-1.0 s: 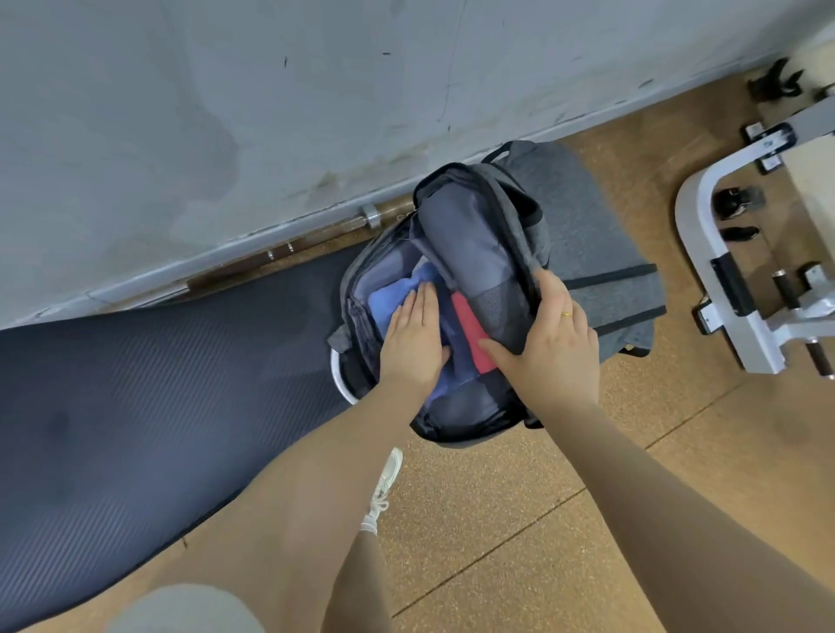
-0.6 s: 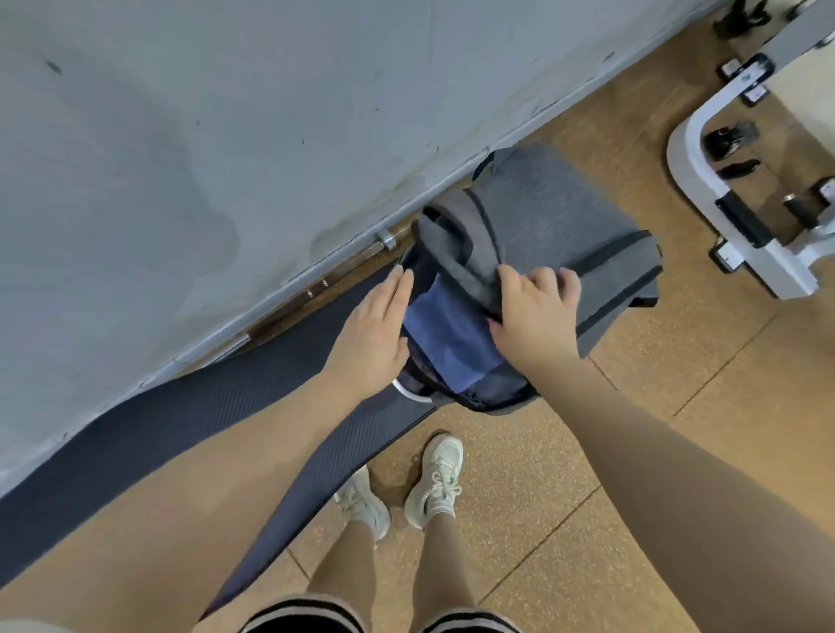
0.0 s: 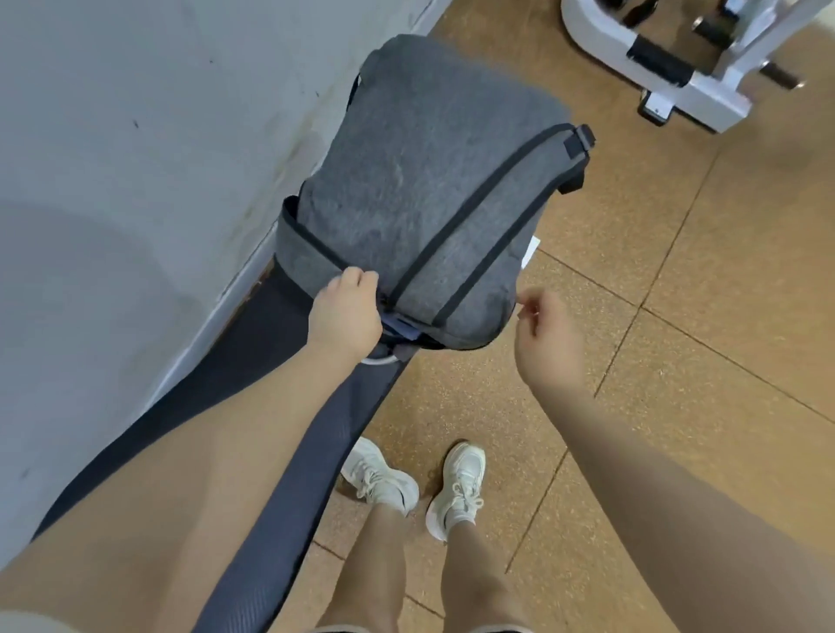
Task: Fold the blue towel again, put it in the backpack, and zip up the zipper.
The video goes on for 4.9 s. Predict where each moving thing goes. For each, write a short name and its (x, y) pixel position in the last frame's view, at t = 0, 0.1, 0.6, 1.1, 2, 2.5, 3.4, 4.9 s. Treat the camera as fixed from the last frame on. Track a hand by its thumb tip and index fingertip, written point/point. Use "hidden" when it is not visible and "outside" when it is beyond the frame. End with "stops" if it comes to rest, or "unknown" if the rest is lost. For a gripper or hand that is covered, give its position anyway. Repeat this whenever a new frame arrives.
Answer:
gray backpack: (431, 196) (439, 197) (446, 206) (445, 207) (421, 228) (423, 232) (424, 236) (381, 215)
left hand: (362, 304)/(370, 274) (409, 294)/(418, 267) (419, 339)/(446, 298) (389, 328)/(453, 298) (392, 345)/(432, 316) (414, 351)/(406, 351) (337, 350)/(329, 359) (312, 292)/(318, 293)
right hand: (530, 309)/(517, 299) (558, 326)/(549, 306) (511, 289)/(517, 297) (508, 293)/(507, 290) (410, 376)/(417, 364) (431, 335)/(430, 347) (435, 336)/(436, 339) (299, 293)/(302, 291)

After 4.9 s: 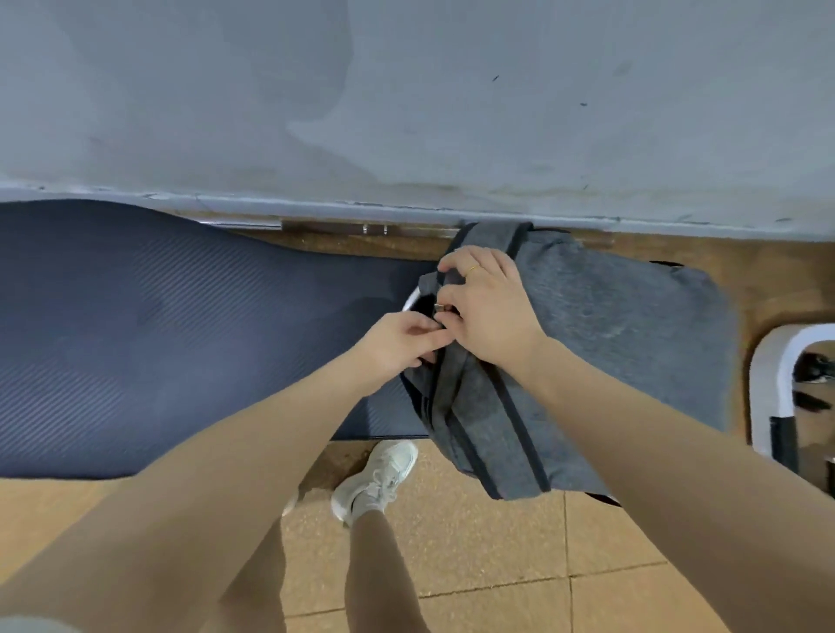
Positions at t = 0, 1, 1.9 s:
gray backpack: (568, 359) (550, 378) (585, 377)
left hand: (453, 335)/(453, 337) (460, 283)/(443, 288) (449, 267)/(436, 249)
right hand: (444, 323)/(447, 322) (467, 240)/(479, 253) (510, 300)/(514, 253)

